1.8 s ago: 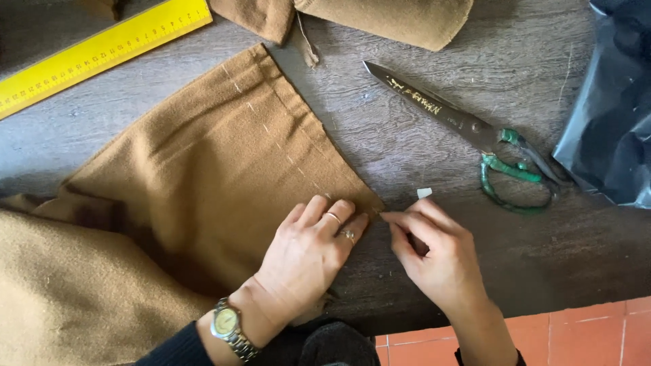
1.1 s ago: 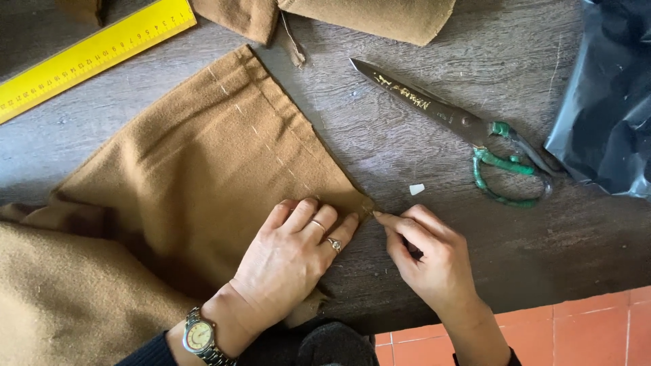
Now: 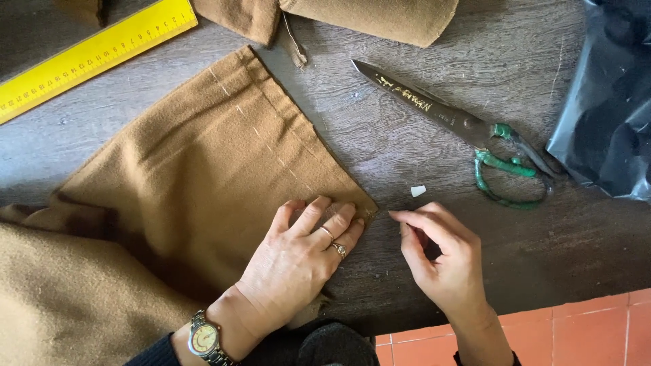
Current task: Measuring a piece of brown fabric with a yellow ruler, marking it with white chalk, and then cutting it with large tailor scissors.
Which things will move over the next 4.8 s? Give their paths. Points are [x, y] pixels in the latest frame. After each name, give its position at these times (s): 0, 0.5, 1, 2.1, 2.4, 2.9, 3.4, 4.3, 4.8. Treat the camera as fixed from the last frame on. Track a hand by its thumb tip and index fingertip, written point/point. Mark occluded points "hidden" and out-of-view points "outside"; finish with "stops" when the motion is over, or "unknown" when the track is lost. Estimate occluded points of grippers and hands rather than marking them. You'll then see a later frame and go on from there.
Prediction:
large brown fabric garment: [184, 211] [184, 213] [187, 216] [170, 246] [170, 243] [164, 249] [166, 248] [168, 245] [171, 244]
left hand: [340, 248]/[360, 219] [340, 250]/[361, 218] [340, 251]/[361, 220] [223, 142]/[238, 89] [227, 127]/[236, 78] [176, 124]/[208, 94] [115, 133]/[113, 128] [108, 164]/[93, 162] [91, 201]/[67, 197]
right hand: [405, 222]/[391, 216] [400, 224]/[387, 217] [398, 224]/[386, 215] [323, 240]/[343, 224] stops

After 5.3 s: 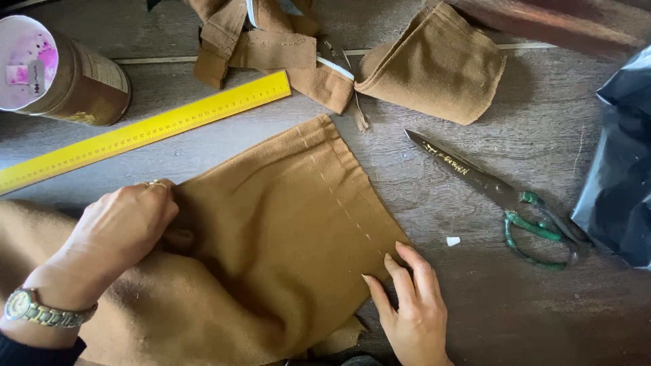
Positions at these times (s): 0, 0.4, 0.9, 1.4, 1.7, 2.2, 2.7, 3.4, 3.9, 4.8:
left hand: [169, 206]/[153, 211] [167, 222]/[152, 212] [173, 201]/[171, 200] [191, 225]/[153, 212] [202, 217]/[165, 190] [296, 186]/[326, 146] [311, 192]/[328, 133] [356, 276]/[378, 243] [360, 308]/[370, 278] [358, 245]/[373, 182]

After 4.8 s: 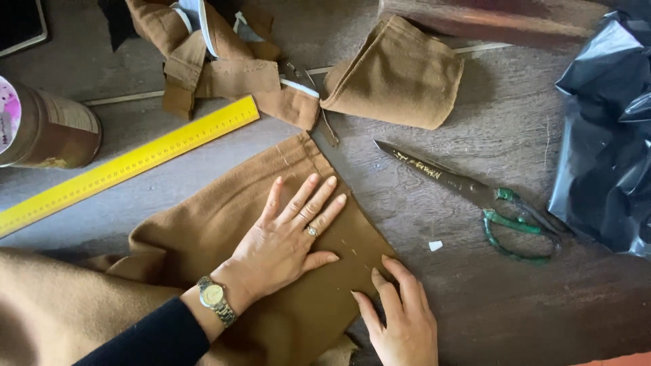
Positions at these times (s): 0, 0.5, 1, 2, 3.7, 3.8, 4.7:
green-handled tailor scissors: [479, 195] [479, 195] [479, 195] [479, 195] hidden [479, 355] [478, 361]
left hand: [340, 260]/[346, 196] [328, 231]/[328, 166] [348, 314]/[364, 283] [355, 318]/[372, 285] stops
right hand: [356, 289]/[374, 277] [356, 290]/[373, 275] [366, 292]/[374, 276] [509, 244]/[504, 201] unknown

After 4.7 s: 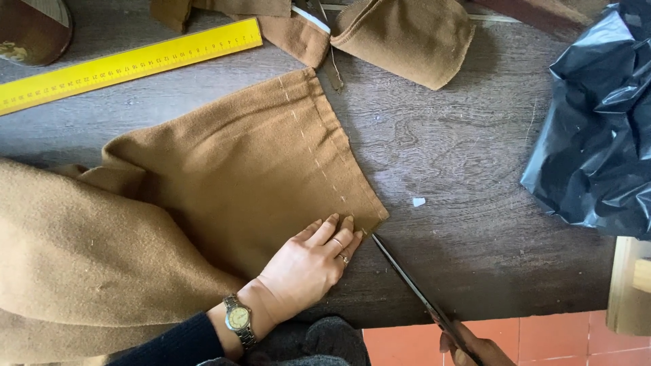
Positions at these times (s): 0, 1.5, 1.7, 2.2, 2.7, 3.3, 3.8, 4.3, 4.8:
large brown fabric garment: [201, 208] [217, 202] stops
green-handled tailor scissors: [434, 313] [472, 186] stops
left hand: [342, 258]/[359, 234] [356, 242]/[357, 238] [357, 243]/[359, 239] [356, 238]/[358, 237] [354, 241]/[360, 231] [354, 240]/[359, 233] [353, 244]/[360, 236] [358, 245]/[362, 236] [357, 249]/[360, 240]
right hand: [446, 344]/[435, 326] [403, 247]/[393, 233] [389, 248]/[381, 232] [386, 239]/[380, 235] [390, 233]/[386, 223] [383, 220]/[382, 238] [369, 226]/[383, 245] stops

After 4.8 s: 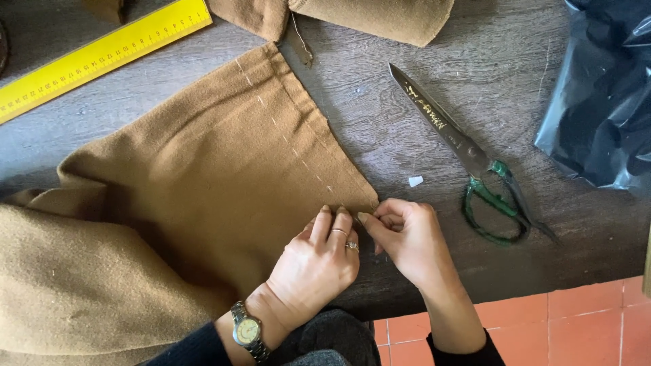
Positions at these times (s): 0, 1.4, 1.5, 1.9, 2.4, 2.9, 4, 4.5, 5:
left hand: [346, 243]/[349, 232] [343, 249]/[344, 238] [343, 251]/[349, 229] [341, 237]/[341, 246] [349, 242]/[357, 227] [350, 249]/[355, 229] [346, 266]/[354, 250] [346, 265]/[349, 261] [347, 262]/[358, 232]
right hand: [362, 216]/[374, 235] [363, 221]/[380, 235] [363, 221]/[381, 237] [364, 223]/[380, 236] [363, 222]/[377, 235] [381, 226]/[396, 210] [396, 219]/[382, 207] [400, 226]/[371, 209] [399, 221]/[380, 215]

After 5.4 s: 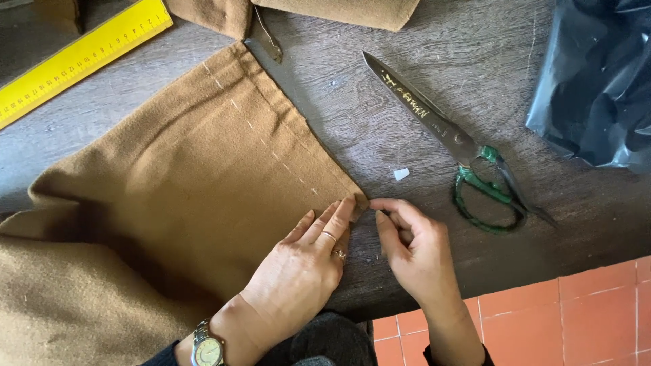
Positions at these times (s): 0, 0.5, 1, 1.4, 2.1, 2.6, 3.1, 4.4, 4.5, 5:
large brown fabric garment: [164, 218] [165, 216] [166, 217] [164, 220] [174, 233] [171, 230] [176, 238] [170, 237] stops
left hand: [332, 258]/[350, 218] [337, 264]/[345, 246] [337, 266]/[339, 262] [339, 259]/[346, 230] [329, 266]/[343, 234] [277, 218]/[279, 208] [274, 166]/[237, 86] [290, 236]/[303, 194] [313, 255]/[315, 216] [317, 272]/[327, 233]
right hand: [378, 217]/[368, 210] [380, 216]/[367, 208] [401, 210]/[383, 195] [388, 218]/[360, 203] [360, 243]/[339, 223] [365, 234]/[337, 224] [364, 239]/[338, 227] [365, 240]/[340, 228] stops

